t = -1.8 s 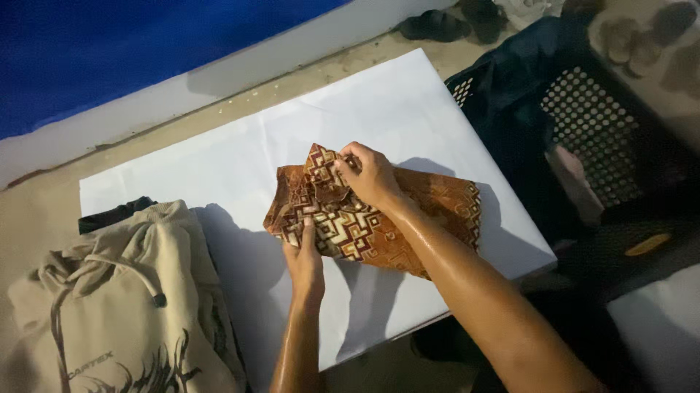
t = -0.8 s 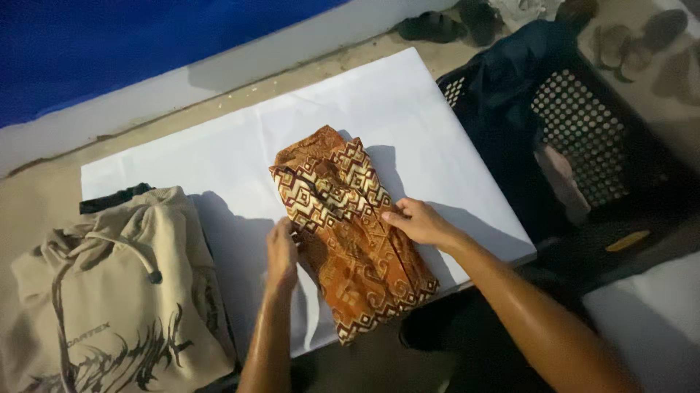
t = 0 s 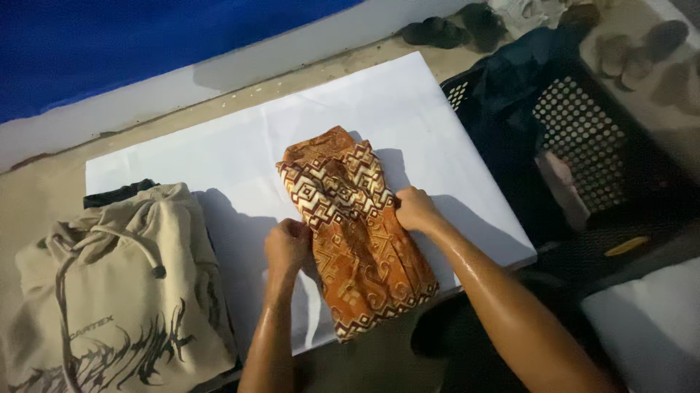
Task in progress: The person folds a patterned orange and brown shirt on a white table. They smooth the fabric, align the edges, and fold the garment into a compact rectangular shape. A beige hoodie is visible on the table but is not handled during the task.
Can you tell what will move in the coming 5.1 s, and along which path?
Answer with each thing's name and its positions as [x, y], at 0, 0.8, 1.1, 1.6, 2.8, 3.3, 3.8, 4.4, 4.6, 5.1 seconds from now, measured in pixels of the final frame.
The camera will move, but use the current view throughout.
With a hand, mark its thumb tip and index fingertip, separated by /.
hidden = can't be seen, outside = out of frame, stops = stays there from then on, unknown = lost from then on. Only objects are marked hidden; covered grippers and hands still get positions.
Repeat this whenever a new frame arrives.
orange and brown patterned shirt: [355, 231] [359, 231] [362, 230] [363, 233] [314, 260] [127, 315] [146, 307] [173, 301] [179, 294] [205, 272]
folded clothes pile with beige hoodie: [122, 289] [122, 289] [122, 289] [122, 289] [122, 289] [122, 289] [122, 289] [175, 311] [181, 304] [201, 287]
left hand: [305, 228]/[300, 229] [301, 192]/[314, 193] [316, 197]/[304, 193] [340, 196]/[329, 174] [282, 256]/[256, 221] [67, 309]/[53, 280] [129, 287]/[97, 261] [104, 309]/[105, 306] [118, 305]/[123, 297] [144, 282]/[143, 269]
right hand: [393, 208]/[398, 208] [378, 190]/[400, 171] [380, 188]/[399, 168] [358, 196]/[369, 175] [323, 229]/[332, 208] [138, 274]/[165, 235] [149, 287]/[116, 254] [195, 270]/[260, 243] [196, 269]/[241, 254] [225, 247]/[246, 247]

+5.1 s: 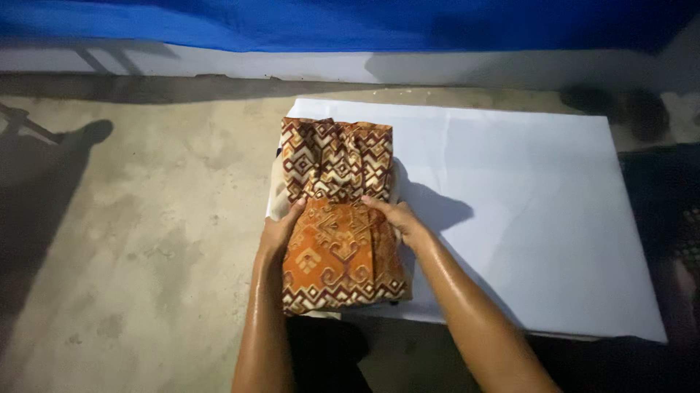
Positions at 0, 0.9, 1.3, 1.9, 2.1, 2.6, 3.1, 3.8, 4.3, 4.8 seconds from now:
orange and brown patterned shirt: [340, 215] [342, 214] [336, 215] [330, 217] [330, 218] [330, 218] [358, 219] [388, 229] [410, 232] [425, 246]
folded clothes pile with beige hoodie: [331, 226] [334, 225] [328, 226] [324, 227] [324, 227] [324, 227] [351, 229] [379, 238] [400, 241] [415, 253]
left hand: [303, 202]/[297, 193] [302, 204]/[293, 199] [295, 203]/[288, 187] [292, 205]/[285, 195] [291, 206]/[286, 197] [293, 207]/[281, 201] [317, 209]/[294, 214] [347, 216]/[321, 218] [369, 219]/[341, 218] [384, 224]/[358, 219]
right hand: [366, 201]/[370, 210] [368, 204]/[376, 218] [362, 206]/[378, 215] [359, 210]/[374, 216] [359, 210]/[375, 215] [361, 211]/[368, 222] [386, 209]/[403, 219] [414, 217]/[421, 231] [437, 222]/[447, 226] [459, 230]/[461, 231]

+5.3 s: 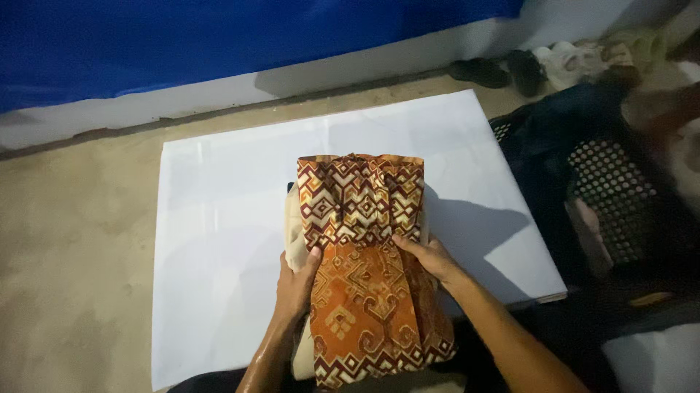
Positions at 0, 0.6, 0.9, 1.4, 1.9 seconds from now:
orange and brown patterned shirt: [369, 265] [375, 259] [376, 255] [388, 237] [400, 250]
folded clothes pile with beige hoodie: [360, 275] [366, 270] [369, 267] [381, 250] [393, 260]
left hand: [316, 249]/[296, 244] [324, 243]/[308, 237] [324, 242]/[309, 236] [343, 223]/[333, 206] [360, 229]/[350, 224]
right hand: [395, 238]/[403, 235] [405, 233]/[429, 233] [408, 232]/[413, 228] [422, 215]/[423, 209] [436, 227]/[442, 221]

